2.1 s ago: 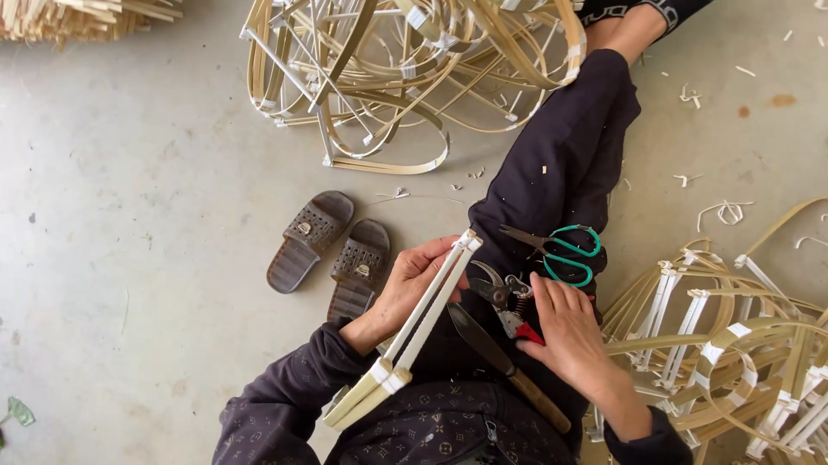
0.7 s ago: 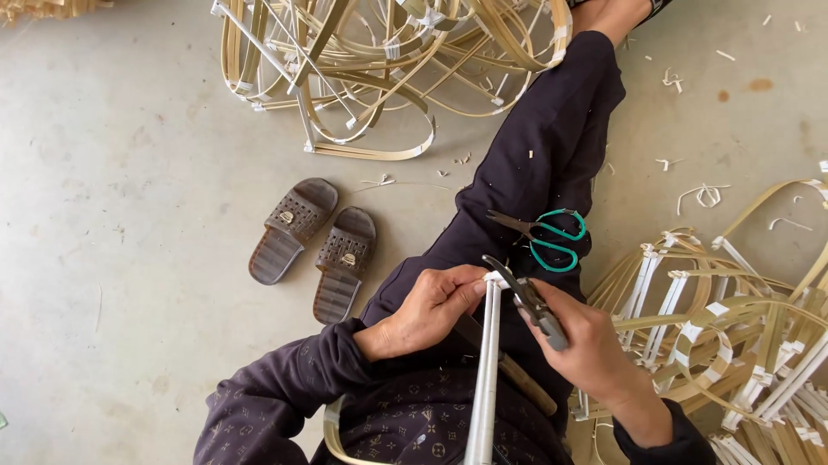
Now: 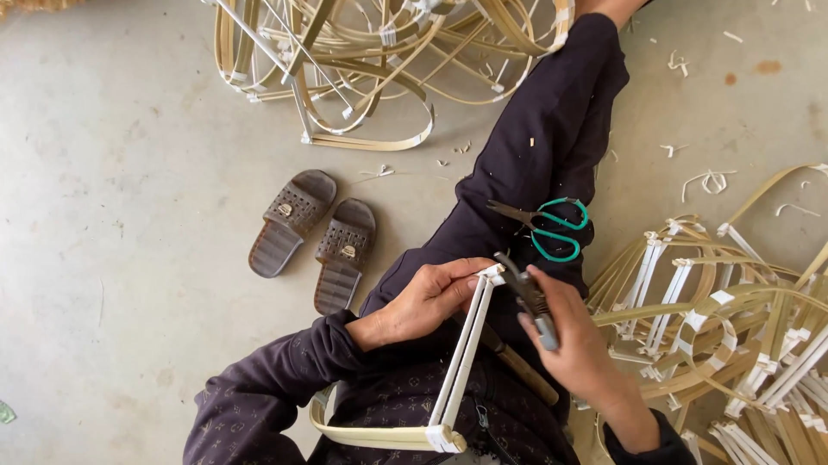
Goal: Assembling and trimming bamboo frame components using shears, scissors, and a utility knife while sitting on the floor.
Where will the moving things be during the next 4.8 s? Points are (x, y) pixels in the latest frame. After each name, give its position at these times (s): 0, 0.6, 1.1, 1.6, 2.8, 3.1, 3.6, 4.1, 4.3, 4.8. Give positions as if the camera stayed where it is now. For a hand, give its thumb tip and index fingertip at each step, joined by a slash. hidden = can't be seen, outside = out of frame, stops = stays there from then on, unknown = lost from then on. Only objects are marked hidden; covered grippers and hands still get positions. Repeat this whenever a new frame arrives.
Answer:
red-handled pruning shears: (533, 304) (528, 305) (599, 266) (549, 232) (530, 293) (532, 276) (507, 281) stops
U-shaped bamboo frame with white crossbar: (420, 375) (425, 373) (446, 244) (448, 334) (427, 384) (433, 371) (496, 192) (533, 180) (530, 135) outside
left hand: (480, 283)/(502, 266) (492, 300)/(513, 284) (377, 188)/(382, 137) (466, 257)/(491, 221) (483, 275)/(502, 264) (481, 258)/(499, 245) (389, 174)/(383, 118) (479, 271)/(481, 203) (476, 209)/(481, 149) (408, 56)/(387, 0)
right hand: (521, 318)/(535, 267) (517, 305)/(528, 281) (567, 279)/(557, 260) (481, 264)/(495, 247) (522, 308)/(532, 259) (518, 288)/(536, 274) (542, 281)/(542, 239) (568, 280)/(577, 246) (587, 300)/(595, 271) (642, 338)/(692, 330)

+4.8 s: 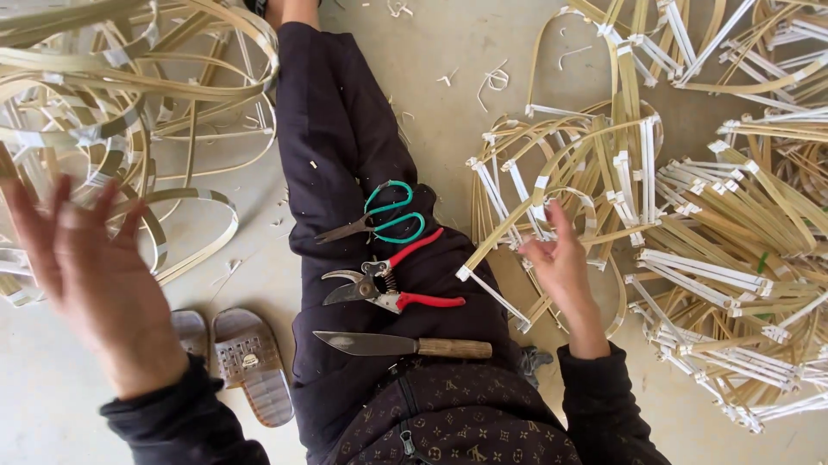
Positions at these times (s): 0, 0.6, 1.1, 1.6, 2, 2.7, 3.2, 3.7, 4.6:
red-handled pruning shears: (386, 282) (386, 282) (386, 282) (388, 284) (481, 234) (395, 259) (398, 278) (417, 287) (405, 320)
U-shaped bamboo frame with white crossbar: (595, 181) (345, 196) (322, 270) (293, 427) (332, 454) (308, 334) (328, 452) outside (319, 462)
left hand: (68, 214)/(10, 181) (228, 258)/(183, 195) (210, 256)/(205, 222) (315, 320)/(329, 292) (334, 331)/(350, 309) (238, 428)/(215, 355) (351, 317)/(351, 289) (343, 325)/(354, 303) (367, 334)/(378, 303)
right hand: (525, 239)/(556, 203) (407, 306)/(404, 289) (412, 363)/(396, 362) (410, 305)/(378, 257) (430, 255)/(430, 224) (376, 296)/(368, 267) (385, 321)/(376, 294) (426, 288)/(401, 261) (403, 329)/(380, 285)

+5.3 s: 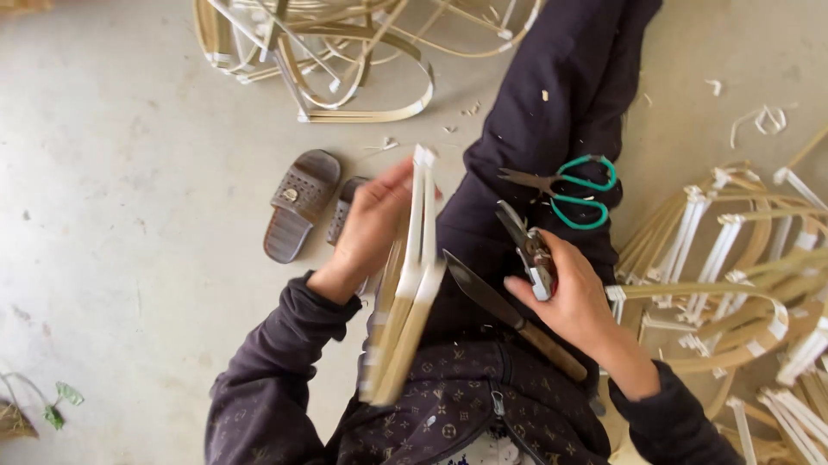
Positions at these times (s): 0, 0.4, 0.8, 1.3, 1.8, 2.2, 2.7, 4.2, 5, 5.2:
red-handled pruning shears: (533, 256) (506, 248) (506, 248) (506, 248) (506, 248) (506, 248) (506, 248) (521, 250) (594, 253) (574, 243)
U-shaped bamboo frame with white crossbar: (405, 284) (519, 191) (624, 235) outside hidden hidden hidden hidden hidden hidden
U-shaped bamboo frame with white crossbar: (699, 329) (699, 329) (699, 329) (699, 329) (722, 241) (540, 189) (618, 254) (403, 336) (453, 265) (482, 323)
left hand: (415, 183)/(430, 157) (408, 189)/(407, 118) (506, 325)/(522, 312) (429, 62)/outside (454, 183)/(477, 167) (442, 217)/(475, 187) (476, 311)/(516, 281) (463, 244)/(482, 228) (379, 206)/(387, 138) (439, 381)/(487, 305)
right hand: (512, 273)/(538, 235) (569, 241)/(566, 207) (587, 243)/(578, 220) (712, 297)/(735, 289) (633, 303)/(657, 274) (589, 273)/(589, 244) (615, 246)/(604, 226) (513, 279)/(543, 209) (556, 297)/(554, 221) (543, 273)/(538, 218)

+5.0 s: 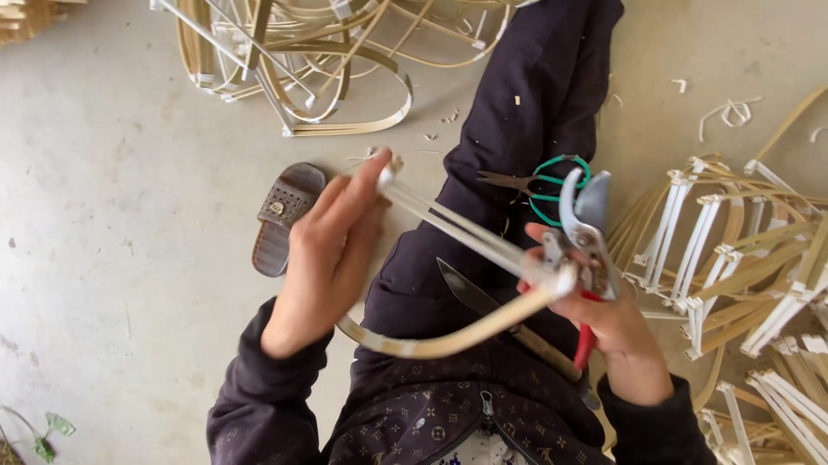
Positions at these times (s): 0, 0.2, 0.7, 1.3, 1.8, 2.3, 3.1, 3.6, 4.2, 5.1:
red-handled pruning shears: (582, 258) (564, 249) (627, 280) (578, 256) (495, 267) (516, 277) stops
U-shaped bamboo frame with white crossbar: (446, 271) (475, 326) (455, 380) (431, 273) (512, 222) (395, 45) hidden hidden hidden hidden
U-shaped bamboo frame with white crossbar: hidden hidden hidden hidden hidden hidden outside (559, 261) (552, 221) (547, 227)
left hand: (374, 215)/(381, 150) (434, 380)/(478, 305) (516, 296)/(546, 265) (434, 181)/(450, 160) (410, 152)/(423, 121) (287, 44)/outside (332, 135)/(332, 107) (453, 197)/(496, 191) (484, 279)/(523, 260) (468, 269)/(512, 251)
right hand: (546, 300)/(542, 227) (534, 278)/(527, 226) (584, 293)/(601, 236) (552, 270)/(597, 214) (500, 290)/(508, 243) (616, 275)/(631, 244) outside (644, 283)/(638, 281) (558, 267)/(579, 239) (622, 249)/(615, 248)

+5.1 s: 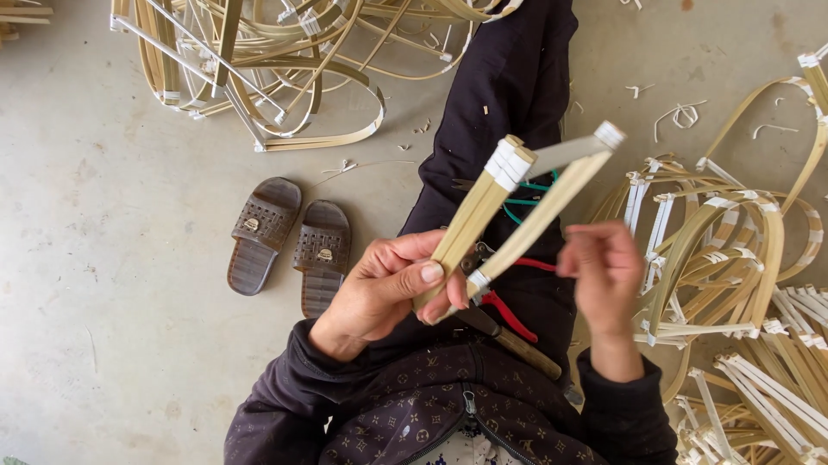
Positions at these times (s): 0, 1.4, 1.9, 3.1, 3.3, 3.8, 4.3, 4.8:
U-shaped bamboo frame with white crossbar: (505, 220) (484, 222) (493, 236) (450, 173) (482, 202) (318, 188) (538, 270) (548, 276)
left hand: (433, 266)/(474, 246) (392, 194)/(416, 171) (415, 200)/(441, 188) (373, 179)/(395, 161) (393, 184)/(418, 165) (359, 164)/(395, 154) (442, 219)/(465, 197) (457, 229)/(476, 199)
right hand: (580, 236)/(573, 236) (593, 259)/(558, 230) (563, 275)/(549, 282) (533, 258)/(518, 262) (528, 290)/(519, 300) (502, 347)/(512, 339) (509, 237)/(509, 219) (480, 210)/(480, 207)

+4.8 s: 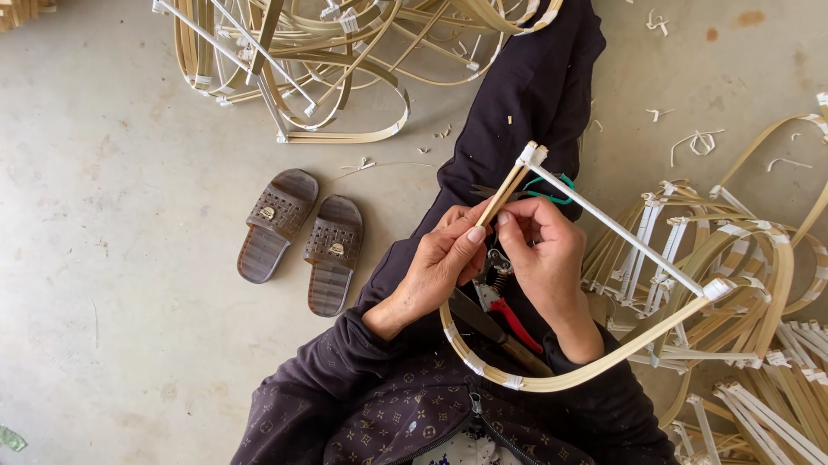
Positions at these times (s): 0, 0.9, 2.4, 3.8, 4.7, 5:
red-handled pruning shears: (494, 282) (494, 282) (673, 271) (509, 286) (520, 258) (562, 277)
U-shaped bamboo frame with white crossbar: (563, 284) (404, 248) (423, 380) (415, 373) (445, 361) (438, 376)
left hand: (476, 230)/(496, 203) (450, 215)/(475, 205) (476, 274)/(497, 263) (471, 280)/(490, 258) (493, 288)/(511, 244) (496, 283)/(516, 270)
right hand: (501, 213)/(500, 210) (604, 240)/(589, 224) (594, 275)/(622, 245) (502, 290)/(509, 270) (492, 291)/(485, 254) (540, 293)/(559, 255)

